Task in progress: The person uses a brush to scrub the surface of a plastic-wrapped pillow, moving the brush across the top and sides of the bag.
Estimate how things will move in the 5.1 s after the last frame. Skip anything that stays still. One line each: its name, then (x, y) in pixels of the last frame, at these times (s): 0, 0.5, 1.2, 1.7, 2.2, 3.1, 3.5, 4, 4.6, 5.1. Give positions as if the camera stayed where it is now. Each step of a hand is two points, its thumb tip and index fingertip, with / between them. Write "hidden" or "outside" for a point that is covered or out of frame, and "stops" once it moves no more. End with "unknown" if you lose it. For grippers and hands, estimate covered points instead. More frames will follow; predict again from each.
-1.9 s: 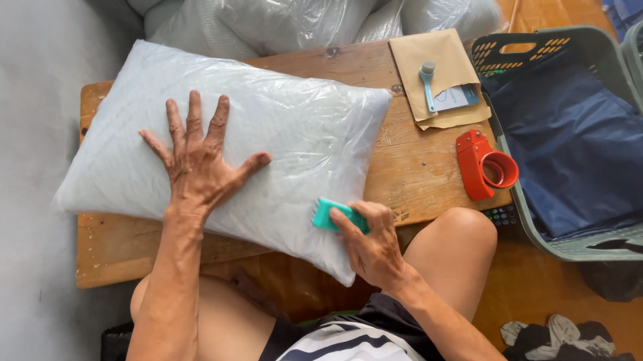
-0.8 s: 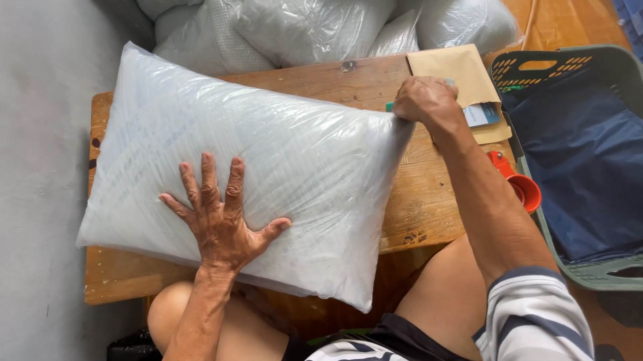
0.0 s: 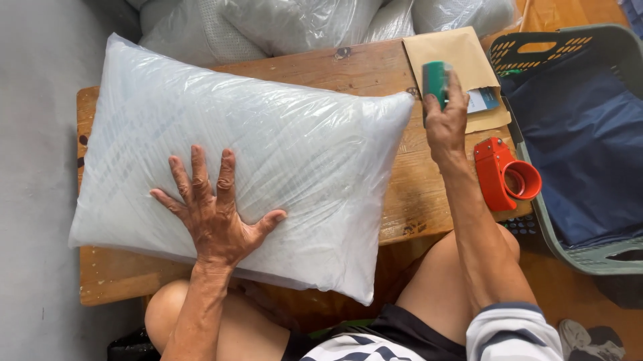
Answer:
plastic-wrapped white pillow: (243, 170) (243, 170) (245, 179) (248, 180) (252, 175) (255, 181) (253, 179) (244, 175) (236, 169) (233, 172)
teal scrub brush: (435, 84) (389, 256) (401, 98) (413, 129) (368, 272) (395, 160) (360, 294) (335, 291) (285, 283) (345, 255)
left hand: (286, 213)/(227, 152) (286, 209)/(228, 146) (284, 210)/(225, 149) (281, 203)/(228, 143) (280, 183)/(233, 123) (282, 165)/(239, 110) (282, 160)/(239, 107) (290, 150)/(248, 100) (289, 141)/(245, 93) (288, 137)/(245, 90)
right hand: (431, 95)/(454, 66) (398, 261)/(378, 245) (404, 116)/(405, 79) (416, 151)/(420, 114) (380, 282)/(362, 257) (392, 176)/(398, 137) (377, 303)/(349, 279) (367, 286)/(324, 279) (305, 279)/(292, 273) (360, 268)/(343, 234)

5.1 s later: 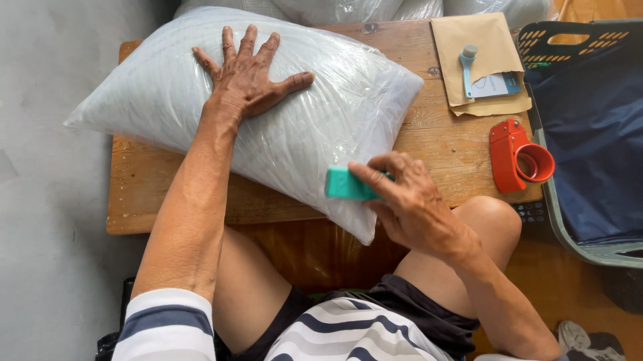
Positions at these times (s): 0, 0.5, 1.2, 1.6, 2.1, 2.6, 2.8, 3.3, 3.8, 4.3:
plastic-wrapped white pillow: (256, 108) (262, 109) (257, 116) (258, 118) (253, 112) (254, 110) (255, 115) (263, 115) (268, 115) (258, 110)
teal scrub brush: (352, 185) (389, 180) (366, 97) (341, 36) (381, 49) (417, 60) (359, 118) (331, 292) (436, 80) (360, 255)
left hand: (310, 74)/(275, 34) (310, 75)/(276, 34) (296, 114)/(263, 48) (297, 129)/(258, 59) (297, 139)/(255, 69) (297, 132)/(256, 65) (299, 120)/(262, 56) (297, 116)/(262, 53) (294, 118)/(260, 55) (294, 111)/(257, 50)
right hand: (364, 199)/(352, 163) (393, 200)/(392, 162) (373, 112)/(376, 77) (345, 58)/(338, 18) (396, 67)/(382, 78) (419, 69)/(439, 42) (364, 136)/(376, 99) (350, 288)/(324, 278) (428, 87)/(443, 61) (367, 265)/(357, 242)

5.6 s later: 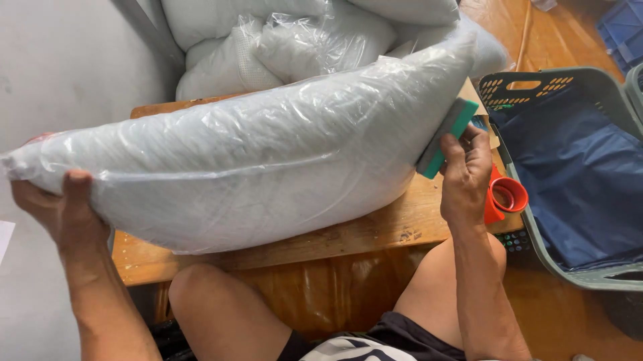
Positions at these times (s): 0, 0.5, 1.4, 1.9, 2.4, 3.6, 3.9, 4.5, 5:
plastic-wrapped white pillow: (256, 160) (252, 167) (279, 164) (251, 171) (257, 149) (264, 166) (264, 164) (267, 167) (255, 176)
teal scrub brush: (447, 138) (376, 69) outside (405, 60) (296, 132) (331, 183) (261, 336) (253, 306) (311, 149)
left hand: (79, 173)/(54, 143) (88, 191)/(51, 164) outside/(54, 153) (79, 176)/(80, 193) (132, 210)/(127, 159) (181, 194)/(198, 196) (184, 220)/(212, 198) (197, 211)/(215, 209) (195, 213)/(213, 205)
right hand: (451, 136)/(451, 126) (364, 80)/(387, 61) outside (408, 87)/(403, 55) (304, 155)/(306, 112) (324, 198)/(333, 177) (276, 334)/(267, 316) (266, 313)/(250, 289) (315, 163)/(319, 136)

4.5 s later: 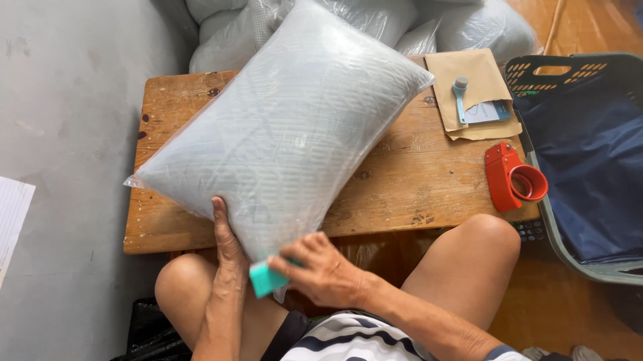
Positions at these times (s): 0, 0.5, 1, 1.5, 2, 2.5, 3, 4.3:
plastic-wrapped white pillow: (286, 140) (270, 148) (268, 147) (272, 146) (288, 152) (289, 148) (285, 145) (286, 143)
teal scrub brush: (268, 277) (331, 124) (297, 172) (267, 239) (334, 124) (283, 182) (289, 305) (292, 301)
left hand: (217, 179)/(232, 181) (216, 181)/(230, 176) (223, 211)/(232, 184) (184, 232)/(234, 198) (253, 214)/(252, 197) (225, 215)/(253, 201) (227, 221)/(253, 199) (222, 225)/(244, 200)
right hand: (281, 285)/(265, 260) (334, 139)/(339, 112) (308, 187)/(309, 156) (277, 252)/(261, 231) (339, 143)/(340, 113) (293, 198)/(277, 171) (302, 311)/(282, 296) (304, 308)/(274, 294)

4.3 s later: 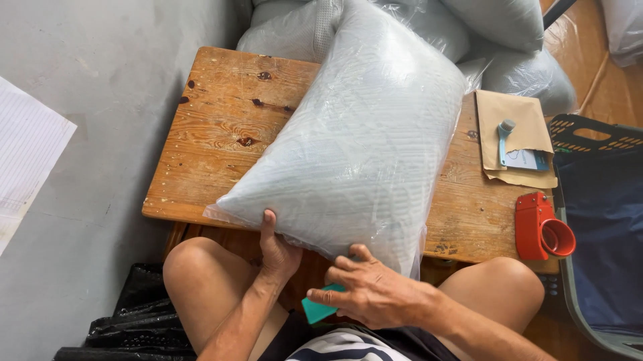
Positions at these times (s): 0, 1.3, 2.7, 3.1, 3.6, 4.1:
plastic-wrapped white pillow: (357, 145) (353, 149) (367, 153) (362, 157) (359, 152) (362, 149)
teal scrub brush: (323, 303) (325, 244) (347, 102) (295, 249) (313, 103) (336, 78)
left hand: (266, 211)/(286, 190) (240, 214)/(229, 211) (338, 113)/(360, 88) (287, 252)/(310, 243) (306, 118)/(314, 81) (329, 93)/(347, 64)
right hand: (333, 313)/(308, 293) (325, 265)/(335, 239) (383, 168)/(403, 127) (375, 174)/(398, 131) (388, 176)/(409, 134) (391, 172)/(411, 135)

